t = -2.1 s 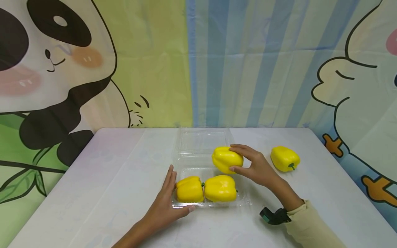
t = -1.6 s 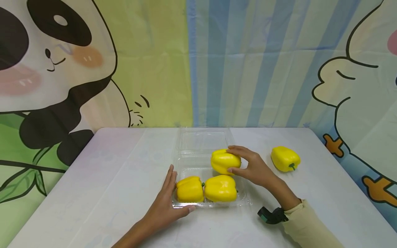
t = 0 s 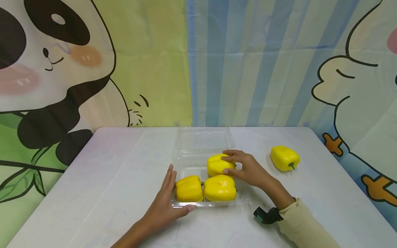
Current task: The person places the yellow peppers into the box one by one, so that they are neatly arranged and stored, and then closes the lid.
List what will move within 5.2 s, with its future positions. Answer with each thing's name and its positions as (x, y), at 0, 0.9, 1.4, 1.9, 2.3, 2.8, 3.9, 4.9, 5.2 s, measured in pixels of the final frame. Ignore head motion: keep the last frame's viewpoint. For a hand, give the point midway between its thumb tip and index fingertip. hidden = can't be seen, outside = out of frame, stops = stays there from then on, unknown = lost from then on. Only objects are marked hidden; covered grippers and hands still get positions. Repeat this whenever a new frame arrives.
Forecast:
right hand: (221, 166) (222, 165) (222, 165) (224, 162) (229, 158) (234, 155) (249, 145) (264, 140) (269, 138)

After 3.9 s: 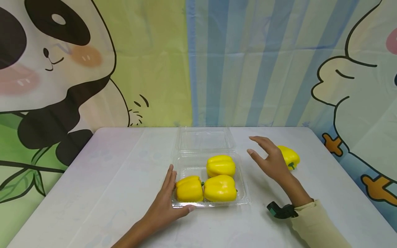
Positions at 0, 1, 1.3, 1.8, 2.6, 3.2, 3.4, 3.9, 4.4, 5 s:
yellow bell pepper: (287, 158) (287, 158) (287, 158) (287, 158) (282, 158) (283, 158) (283, 158) (282, 159) (282, 156) (271, 153)
right hand: (249, 145) (264, 140) (269, 138) (277, 138) (282, 140) (278, 148) (278, 149) (277, 149) (277, 146) (267, 144)

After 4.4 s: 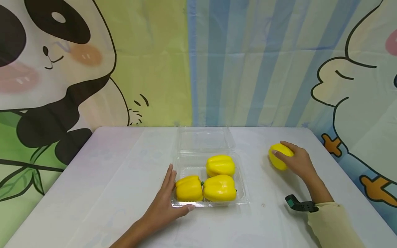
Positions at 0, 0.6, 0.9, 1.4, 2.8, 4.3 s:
yellow bell pepper: (282, 156) (271, 153) (267, 153) (261, 153) (237, 153) (211, 148)
right hand: (277, 147) (267, 145) (262, 145) (257, 144) (231, 145) (210, 140)

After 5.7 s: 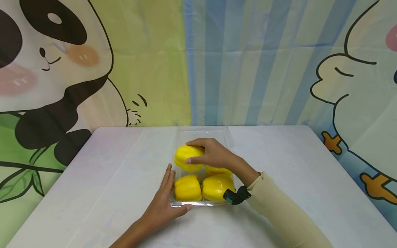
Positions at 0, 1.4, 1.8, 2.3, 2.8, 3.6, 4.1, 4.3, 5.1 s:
yellow bell pepper: (190, 158) (189, 164) stops
right hand: (185, 153) (192, 159) (193, 162) (194, 162) (195, 163) (195, 163) (195, 163) (196, 163) (203, 157)

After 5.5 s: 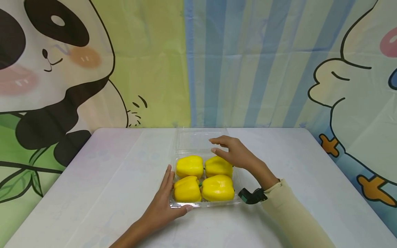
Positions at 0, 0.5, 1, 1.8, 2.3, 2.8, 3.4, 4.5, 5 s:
right hand: (210, 147) (220, 140) (229, 137) (229, 138) (228, 140) (229, 139) (230, 134) (236, 129) (238, 131)

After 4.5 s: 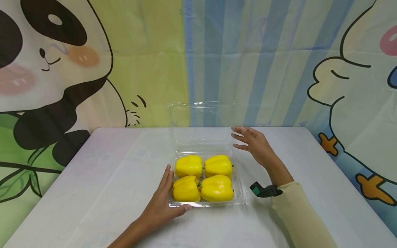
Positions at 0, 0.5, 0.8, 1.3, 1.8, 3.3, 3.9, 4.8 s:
right hand: (236, 129) (237, 130) (242, 124) (244, 128) (243, 132) (240, 160) (239, 172) (236, 176)

